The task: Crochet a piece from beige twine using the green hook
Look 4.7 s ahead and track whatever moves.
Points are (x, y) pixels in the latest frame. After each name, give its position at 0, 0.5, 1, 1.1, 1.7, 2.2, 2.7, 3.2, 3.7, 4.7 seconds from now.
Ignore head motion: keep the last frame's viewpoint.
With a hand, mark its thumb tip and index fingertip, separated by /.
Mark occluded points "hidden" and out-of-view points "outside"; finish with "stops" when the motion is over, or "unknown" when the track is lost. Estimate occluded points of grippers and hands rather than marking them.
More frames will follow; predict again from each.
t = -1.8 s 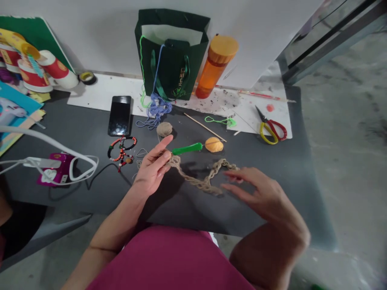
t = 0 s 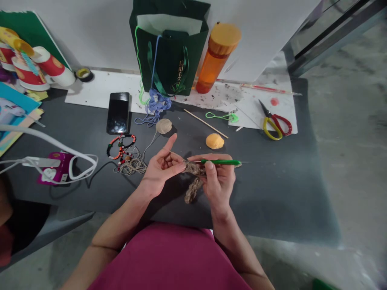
green crochet hook: (220, 163) (214, 160) (222, 168) (207, 179) (220, 159) (213, 163) (213, 160) (205, 177) (207, 164) (223, 162)
beige crocheted piece: (195, 180) (194, 181) (196, 179) (192, 187) (196, 179) (194, 181) (193, 180) (187, 186) (189, 184) (192, 179)
left hand: (189, 165)/(180, 135) (188, 166)/(187, 143) (188, 163)/(183, 140) (188, 164)/(182, 139) (187, 165)/(188, 147) (193, 171)/(193, 150) (191, 166)/(186, 144) (189, 165)/(182, 141) (188, 164)/(180, 136) (189, 165)/(188, 142)
right hand: (205, 162)/(204, 161) (201, 159)/(199, 160) (204, 165)/(202, 164) (194, 168)/(191, 166) (209, 157)/(206, 158) (202, 160)/(202, 163) (200, 160)/(199, 160) (190, 166)/(188, 164) (192, 163)/(191, 162) (212, 161)/(208, 160)

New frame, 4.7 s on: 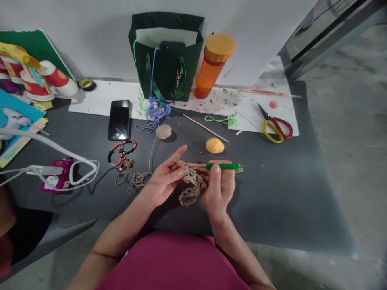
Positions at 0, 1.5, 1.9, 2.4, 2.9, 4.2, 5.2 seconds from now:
green crochet hook: (223, 167) (220, 162) (214, 164) (215, 169) (210, 178) (208, 182) (206, 189)
beige crocheted piece: (192, 185) (193, 187) (191, 186) (192, 186) (187, 187) (185, 191) (183, 192)
left hand: (188, 171)/(187, 148) (188, 173)/(189, 154) (189, 172)/(184, 149) (190, 174)/(184, 148) (191, 173)/(187, 153) (190, 173)/(180, 144) (188, 171)/(184, 147)
right hand: (212, 166)/(208, 165) (213, 162)/(208, 163) (200, 167)/(203, 165) (197, 168)/(201, 169) (194, 171)/(197, 172) (192, 172)/(194, 171) (191, 175)/(188, 175)

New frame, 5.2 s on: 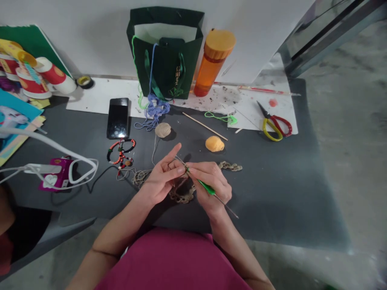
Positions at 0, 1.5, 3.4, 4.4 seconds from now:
green crochet hook: (206, 187) (217, 171) (215, 160) (232, 224)
beige crocheted piece: (183, 189) (183, 184) (185, 185) (205, 178)
loose beige twine strand: (139, 177) (139, 177) (139, 177) (162, 180)
left hand: (187, 169)/(183, 145) (185, 169)/(183, 146) (185, 168)/(186, 151) (211, 235)/(230, 233)
right hand: (190, 173)/(187, 172) (200, 167)/(201, 166) (208, 160)/(204, 161) (165, 176)/(161, 170)

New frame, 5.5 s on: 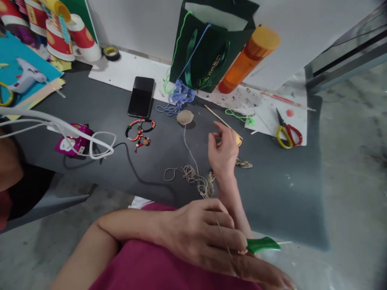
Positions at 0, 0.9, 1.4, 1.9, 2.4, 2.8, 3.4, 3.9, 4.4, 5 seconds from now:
green crochet hook: (261, 244) hidden hidden (307, 244) (223, 145) (229, 143) (237, 141) (248, 152) (240, 155) (237, 150)
beige crocheted piece: (210, 184) (214, 203) (219, 206) (233, 214) (204, 160) (202, 161) (206, 161) stops
loose beige twine strand: (190, 175) (210, 122) (202, 141) (203, 139) (214, 127) stops
left hand: (249, 262)/(268, 282) outside unknown
right hand: (208, 137)/(206, 125) (206, 133)/(198, 121) (198, 145)/(203, 162) (190, 144)/(191, 158) (217, 147)/(210, 138) (220, 143)/(216, 137) (227, 142)/(225, 140) (229, 149)/(229, 145) (221, 150)/(221, 147) (223, 147)/(223, 146)

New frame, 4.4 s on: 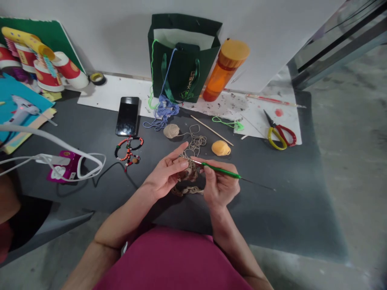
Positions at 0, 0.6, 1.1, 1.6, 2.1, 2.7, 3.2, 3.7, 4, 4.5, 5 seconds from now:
green crochet hook: (221, 171) (219, 165) (216, 170) (230, 163) (217, 170) (229, 163) (212, 171) (221, 158) (232, 163) (223, 171) (220, 164)
left hand: (191, 163)/(190, 144) (195, 168)/(191, 145) (194, 165)/(186, 140) (191, 164)/(191, 145) (194, 166)/(188, 143) (192, 166)/(189, 145) (192, 166)/(184, 141) (195, 168)/(193, 147) (193, 166)/(191, 146) (192, 163)/(191, 147) (196, 168)/(192, 146)
right hand: (203, 167)/(202, 164) (205, 163)/(205, 161) (202, 165)/(201, 163) (219, 162)/(214, 161) (201, 167)/(200, 164) (219, 162)/(213, 162) (197, 167)/(196, 165) (210, 159)/(208, 160) (218, 163)/(214, 164) (204, 167)/(203, 163) (206, 162)/(205, 161)

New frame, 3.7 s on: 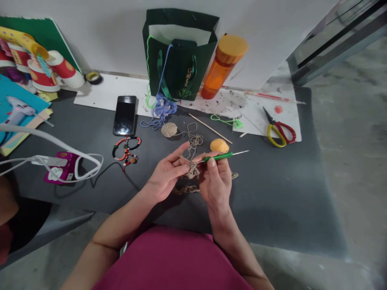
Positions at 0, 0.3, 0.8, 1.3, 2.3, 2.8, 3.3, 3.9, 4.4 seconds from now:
green crochet hook: (218, 157) (230, 161) (221, 170) (218, 163) (228, 159) (212, 168) (225, 165) (207, 177) (221, 157)
beige crocheted piece: (191, 177) (190, 179) (190, 179) (191, 179) (189, 177) (190, 180) (189, 178) (185, 184) (188, 177)
left hand: (192, 167)/(190, 145) (190, 165)/(188, 145) (189, 162)/(189, 146) (194, 167)/(190, 144) (190, 164)/(188, 146) (192, 165)/(188, 145) (189, 165)/(189, 146) (193, 167)/(178, 135) (188, 162)/(188, 143)
right hand: (208, 158)/(206, 158) (215, 162)/(211, 162) (202, 166)/(201, 162) (203, 161)/(203, 160) (218, 158)/(213, 159) (197, 165)/(195, 162) (211, 162)/(209, 161) (193, 168)/(193, 166) (213, 157)/(209, 159)

